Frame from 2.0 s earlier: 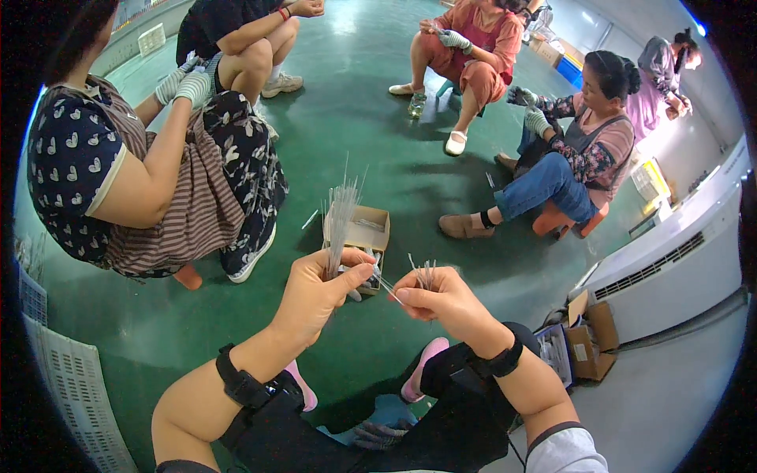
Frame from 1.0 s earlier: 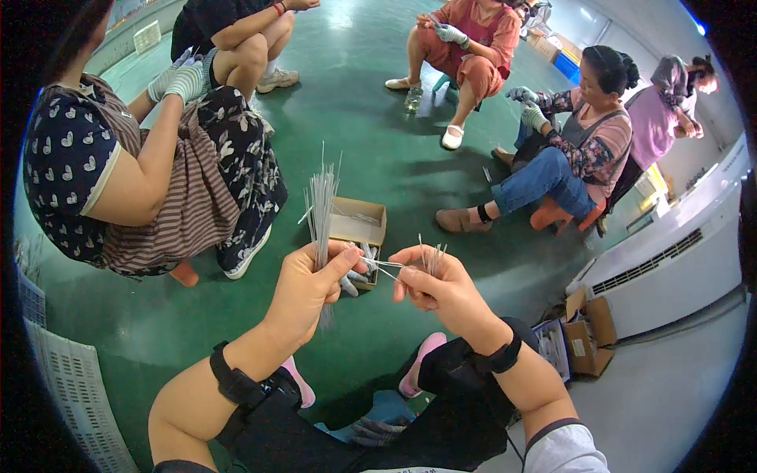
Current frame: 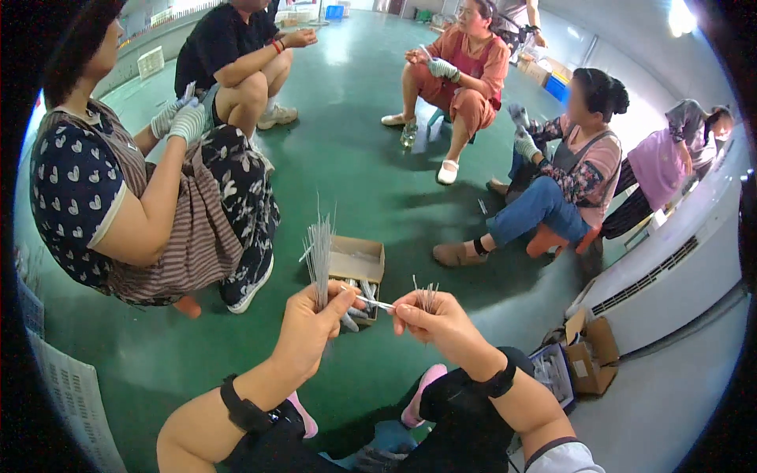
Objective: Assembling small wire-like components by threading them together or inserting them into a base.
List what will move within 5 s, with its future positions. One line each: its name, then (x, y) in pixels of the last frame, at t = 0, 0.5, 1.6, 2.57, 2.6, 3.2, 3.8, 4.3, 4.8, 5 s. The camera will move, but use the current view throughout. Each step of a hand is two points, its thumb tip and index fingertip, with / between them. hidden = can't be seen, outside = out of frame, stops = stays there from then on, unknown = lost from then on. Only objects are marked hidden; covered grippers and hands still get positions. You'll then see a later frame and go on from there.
bundle of long straight silver wires: (322, 284) (323, 285) (319, 283) (319, 287) (319, 287) (314, 287) (315, 286) (322, 282) (338, 292) (342, 294)
small bunch of folded silver wires: (427, 300) (428, 301) (424, 315) (430, 319) (430, 317) (428, 319) (429, 307) (416, 321) (410, 327) (413, 331)
left hand: (350, 294)/(355, 295) (349, 291)/(354, 300) (346, 291)/(352, 300) (347, 291)/(353, 301) (346, 292)/(353, 302) (339, 289)/(346, 298) (343, 288)/(349, 298) (348, 290)/(352, 301) (361, 304)/(366, 310) (364, 303)/(368, 313)
right hand: (402, 308)/(395, 315) (402, 312)/(402, 318) (401, 312)/(401, 318) (409, 314)/(409, 306) (409, 314)/(409, 306) (406, 317)/(409, 306) (403, 314)/(404, 316) (394, 323)/(399, 318) (392, 333)/(391, 321) (391, 335)/(391, 324)

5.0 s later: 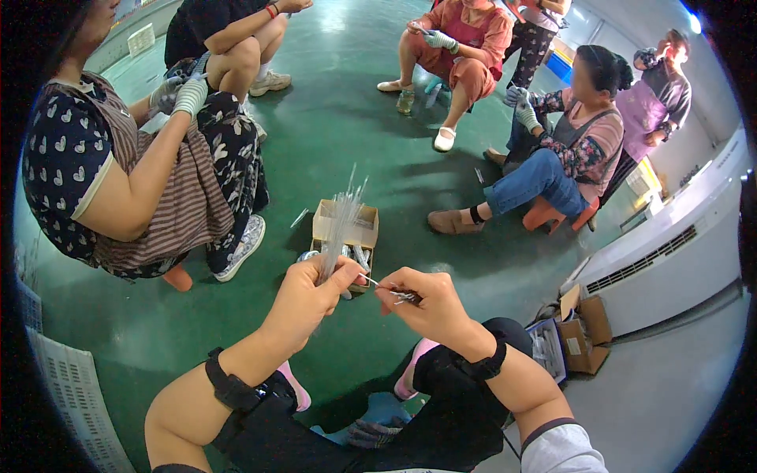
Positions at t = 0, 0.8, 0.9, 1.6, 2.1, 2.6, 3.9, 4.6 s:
bundle of long straight silver wires: (331, 257) (337, 260) (336, 259) (335, 259) (333, 260) (332, 260) (355, 277) (364, 276)
small bunch of folded silver wires: (406, 297) (405, 300) (404, 299) (408, 296) (408, 295) (406, 292) (420, 262) (408, 263)
left hand: (354, 266)/(359, 276) (365, 278)/(365, 281) (363, 273)/(365, 280) unknown
right hand: (382, 301)/(383, 289) (385, 304)/(382, 291) (385, 305)/(382, 290) (382, 294)/(386, 291) (380, 294)/(385, 293) (382, 293)/(380, 300) (419, 232)/(409, 247) (418, 219)/(415, 251)

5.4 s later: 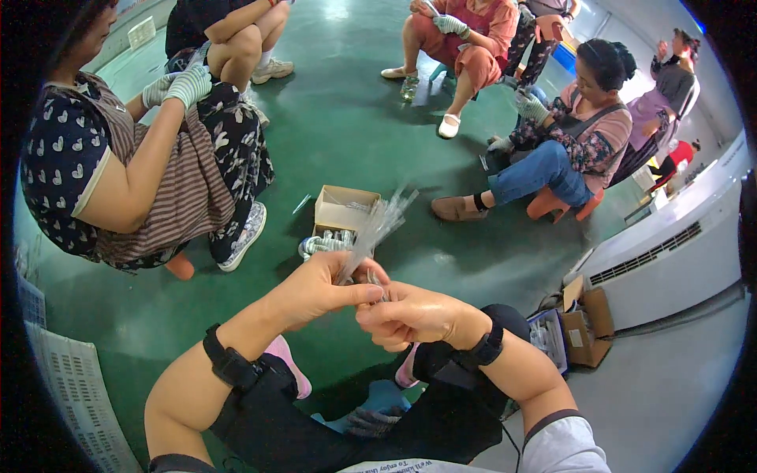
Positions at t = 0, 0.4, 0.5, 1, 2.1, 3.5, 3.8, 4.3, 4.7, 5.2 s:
bundle of long straight silver wires: (355, 260) (317, 234) (330, 241) (319, 234) (309, 233) stops
small bunch of folded silver wires: (378, 290) (355, 252) (356, 250) (351, 244) stops
left hand: (381, 295)/(386, 280) (354, 245)/(356, 238) (360, 255)/(365, 245) (350, 240)/(356, 241) (336, 232)/(342, 235) (348, 238)/(354, 237) (349, 238)/(353, 239) (349, 238)/(356, 240) (337, 232)/(346, 237) (340, 234)/(349, 241)
right hand: (361, 314)/(383, 317) (378, 258)/(366, 281) (382, 256)/(369, 282) (383, 260)/(369, 284) (380, 273)/(382, 251) (396, 263)/(397, 255) (399, 261)/(399, 257) (397, 256)/(401, 256) (403, 256)/(408, 249) (400, 267)/(400, 256)

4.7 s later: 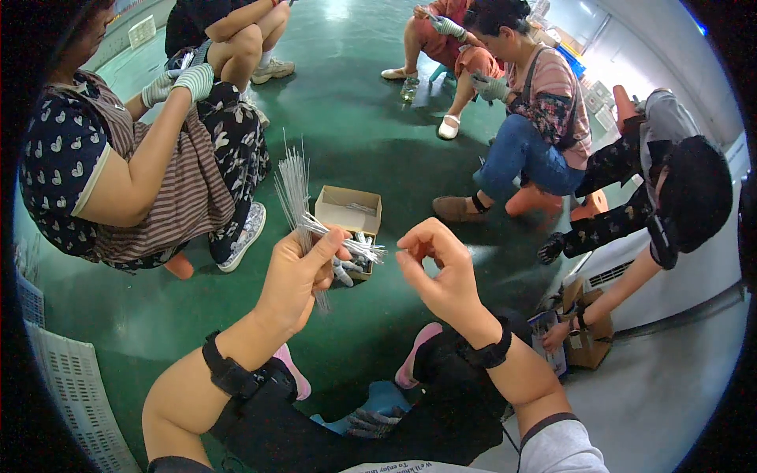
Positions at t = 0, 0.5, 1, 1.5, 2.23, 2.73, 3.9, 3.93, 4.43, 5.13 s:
bundle of long straight silver wires: (303, 233) (306, 237) (309, 235) (306, 235) (305, 236) (309, 237) (328, 249) (329, 249) (324, 249) (289, 235)
small bunch of folded silver wires: (343, 240) (344, 241) (348, 243) (348, 242) (346, 247) (349, 249) (404, 242) (413, 241) (396, 280) (381, 343)
left hand: (333, 230)/(342, 236) (336, 233)/(345, 240) (344, 239)/(351, 241) (335, 233)/(345, 238) (337, 239)/(346, 243) (344, 241)/(350, 246) (352, 247)/(362, 243) (352, 247)/(363, 246) (325, 226)/(341, 250) (281, 203)/(296, 222)
right hand: (399, 255)/(405, 248) (396, 267)/(396, 255) (395, 262)/(396, 254) (395, 263)/(395, 250) (390, 265)/(390, 258) (392, 263)/(394, 251) (391, 252)/(385, 265) (394, 250)/(388, 262) (369, 297)/(385, 301) (374, 362)/(382, 356)

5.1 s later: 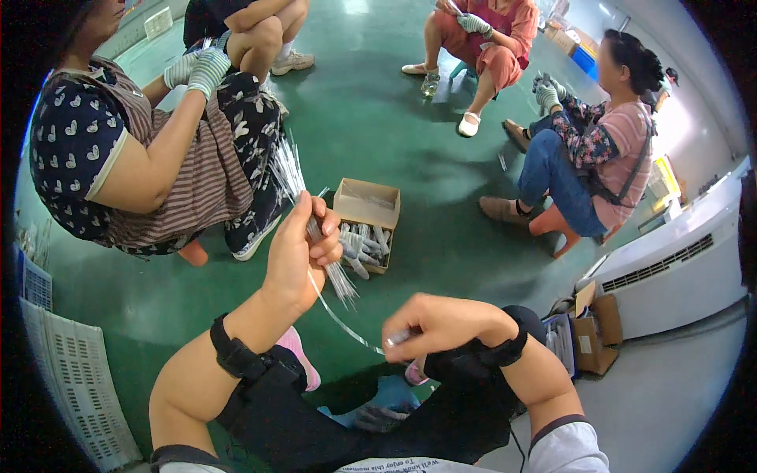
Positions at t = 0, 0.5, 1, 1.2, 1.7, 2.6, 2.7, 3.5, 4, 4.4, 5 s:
bundle of long straight silver wires: (312, 226) (357, 239) (363, 247) (373, 259) (383, 271) (378, 269) (375, 261) (339, 242) (334, 224) (340, 232) (347, 233)
small bunch of folded silver wires: (400, 338) (416, 270) (422, 271) (454, 236) (473, 226) (473, 227) (481, 224) (507, 209) (411, 273) (409, 273) (417, 265)
single silver wire: (339, 322) (378, 249) (379, 292) hidden hidden hidden hidden hidden hidden hidden hidden
single silver wire: hidden hidden hidden hidden (416, 245) (414, 252) (418, 247) (449, 227) (400, 302) (399, 304) (409, 304)
left hand: (306, 194)/(321, 213) (368, 229)/(391, 233) (375, 239)/(393, 259) (385, 255)/(400, 279) (396, 273)/(406, 299) (392, 268)/(404, 293) (388, 260)/(399, 284) (362, 232)/(371, 246) (351, 216)/(365, 233) (356, 222)/(370, 242) (369, 231)/(380, 247)
right hand: (392, 357)/(400, 351) (388, 284)/(388, 291) (392, 284)/(403, 288) (421, 244)/(420, 250) (446, 222)/(440, 224) (444, 228)/(444, 233) (451, 224)/(451, 230) (489, 203)/(476, 208) (391, 287)/(392, 298) (389, 290)/(393, 301) (395, 280)/(400, 296)

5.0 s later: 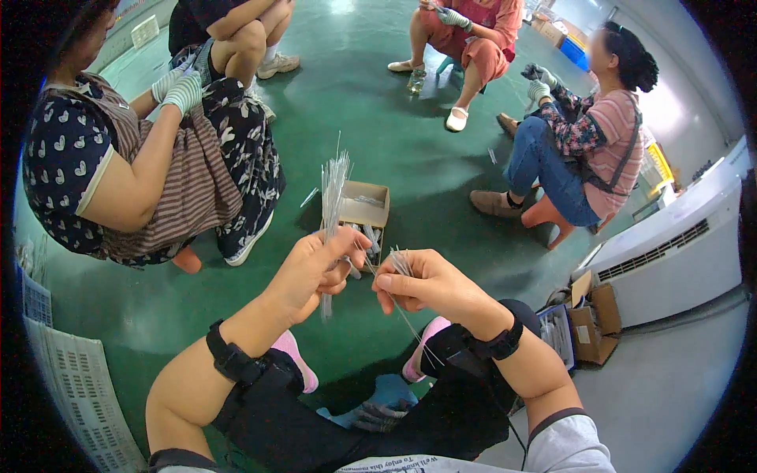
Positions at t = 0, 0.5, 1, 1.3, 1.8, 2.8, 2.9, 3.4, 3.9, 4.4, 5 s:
bundle of long straight silver wires: (330, 234) (221, 197) (355, 275) (336, 257) (305, 228) (295, 218) (294, 219) (293, 220) (283, 218) stops
small bunch of folded silver wires: (401, 264) (432, 228) (432, 226) (428, 233) (404, 268) (408, 255) (403, 261) (412, 260) (416, 254) (424, 235) (419, 260)
single silver wire: (395, 303) (306, 188) (399, 219) (398, 235) (363, 268) (363, 240) (360, 240) (362, 241) (353, 237) stops
left hand: (351, 232)/(364, 247) (243, 177)/(249, 178) (374, 287)/(375, 279) (371, 293)/(374, 285) (343, 239)/(343, 238) (330, 224)/(331, 228) (330, 224)/(330, 227) (330, 224)/(329, 230) (321, 220)/(320, 227) stops
right hand: (380, 279)/(385, 295) (408, 242)/(405, 258) (405, 230)/(388, 239) (405, 236)/(390, 242) (380, 276)/(384, 287) (383, 266)/(385, 235) (384, 266)/(384, 235) (385, 264)/(384, 247) (388, 259)/(389, 244) (392, 252)/(390, 261) (391, 258)/(393, 243)

